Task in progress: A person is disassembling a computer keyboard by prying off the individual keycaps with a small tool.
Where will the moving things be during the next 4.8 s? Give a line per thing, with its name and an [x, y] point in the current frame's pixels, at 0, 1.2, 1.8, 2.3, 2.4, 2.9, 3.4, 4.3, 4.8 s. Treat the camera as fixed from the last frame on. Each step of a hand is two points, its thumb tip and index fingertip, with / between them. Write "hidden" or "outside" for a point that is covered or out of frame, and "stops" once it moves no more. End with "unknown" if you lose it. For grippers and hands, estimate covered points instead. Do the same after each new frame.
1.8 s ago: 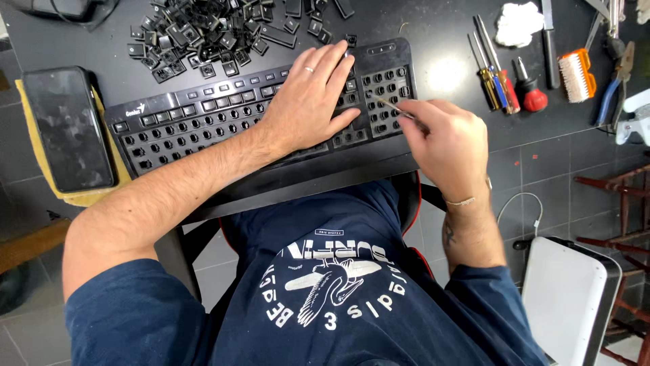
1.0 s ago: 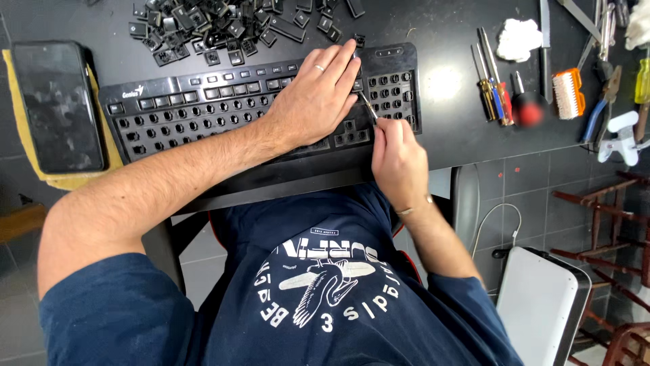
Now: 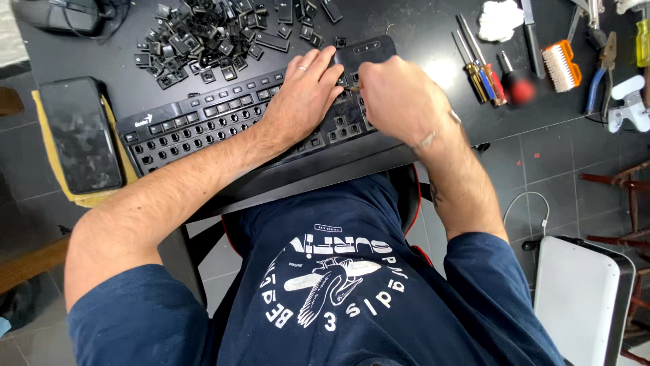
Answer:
small metal prying tool: [354, 88] [358, 99] [363, 97] [366, 95] [363, 96] [353, 88] [403, 102] [411, 87] [410, 90]
left hand: [339, 90]/[336, 69] [340, 86]/[339, 68] [338, 86]/[338, 67] [340, 87]/[338, 65] [340, 85]/[337, 65] [339, 84]/[339, 69] [346, 91]/[340, 72] [301, 16]/[310, 3] [317, 189]/[312, 136]
right hand: [375, 88]/[377, 95] [365, 114]/[368, 115] [376, 87]/[372, 84] [378, 102]/[378, 96] [372, 104]/[373, 97] [365, 95]/[370, 95] [408, 110]/[404, 98] [416, 96]/[416, 86] [409, 99]/[412, 87]

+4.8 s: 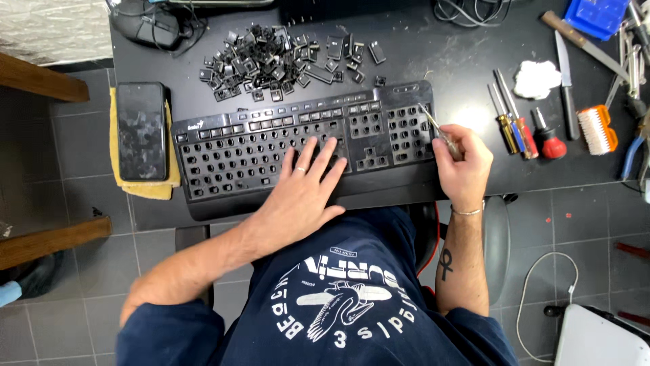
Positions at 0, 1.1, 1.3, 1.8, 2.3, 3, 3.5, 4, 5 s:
small metal prying tool: [440, 131] [387, 121] [380, 121] [379, 114] [379, 108] [392, 124] [379, 126] [380, 123] [390, 117]
left hand: [338, 211]/[342, 161] [361, 192]/[354, 150] [362, 190]/[356, 136] [368, 189]/[357, 136] [369, 188]/[358, 136] [369, 188]/[352, 128] stops
right hand: [438, 140]/[442, 129] [402, 124]/[397, 125] [391, 125]/[390, 124] [401, 113]/[399, 121] [382, 98]/[392, 102] [399, 127]/[400, 119] [387, 129]/[390, 125] [390, 124]/[392, 121] [397, 119]/[406, 120]

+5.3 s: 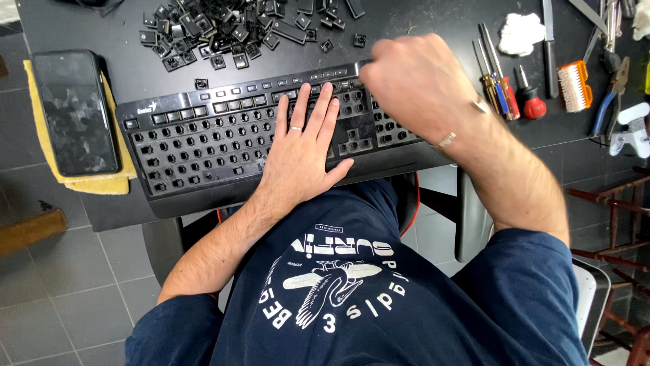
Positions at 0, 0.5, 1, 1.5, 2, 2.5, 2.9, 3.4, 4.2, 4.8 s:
right hand: [388, 83]/[391, 88] [387, 61]/[386, 60] [384, 81]/[394, 77] [383, 81]/[391, 80] [379, 86]/[390, 82] [375, 77]/[384, 76] [382, 83]/[387, 80] [391, 75]/[392, 70] [408, 92]/[404, 98] [398, 81]/[394, 91]

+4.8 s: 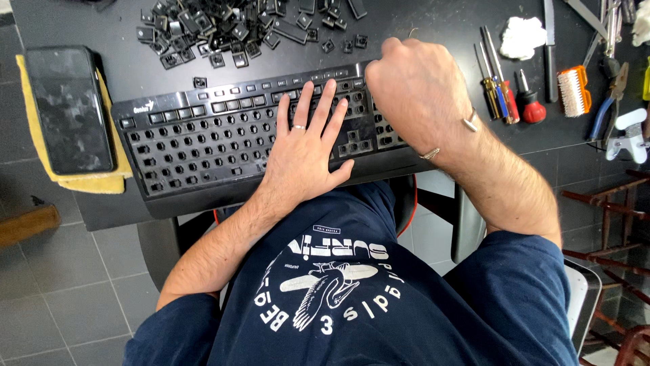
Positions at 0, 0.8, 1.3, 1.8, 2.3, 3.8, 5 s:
small metal prying tool: hidden [387, 84] [388, 87] [373, 84] hidden [404, 76] [457, 145]
left hand: [352, 162]/[345, 101] [352, 161]/[342, 100] [352, 160]/[342, 99] [352, 161]/[344, 100] [353, 162]/[344, 99] [349, 163]/[339, 101] [302, 208]/[311, 196]
right hand: [399, 84]/[396, 94] [399, 89]/[408, 89] [398, 92]/[401, 84] [374, 77]/[391, 72] [361, 49]/[370, 66] [413, 90]/[410, 80] [453, 132]/[454, 121]

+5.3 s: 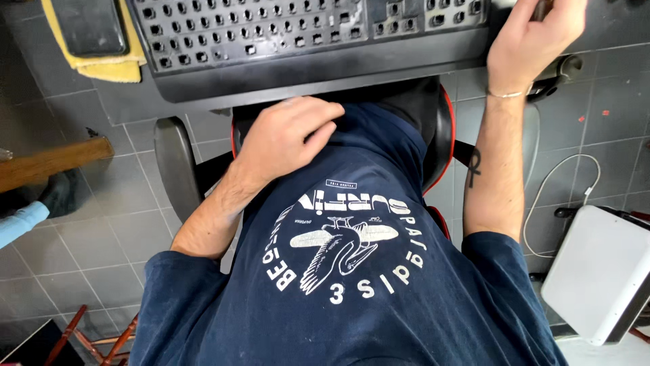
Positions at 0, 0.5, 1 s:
small metal prying tool: [542, 8] outside outside
left hand: [331, 120]/[340, 111] [330, 124]/[333, 131] [347, 115]/[354, 116]
right hand: outside/[535, 0] outside outside

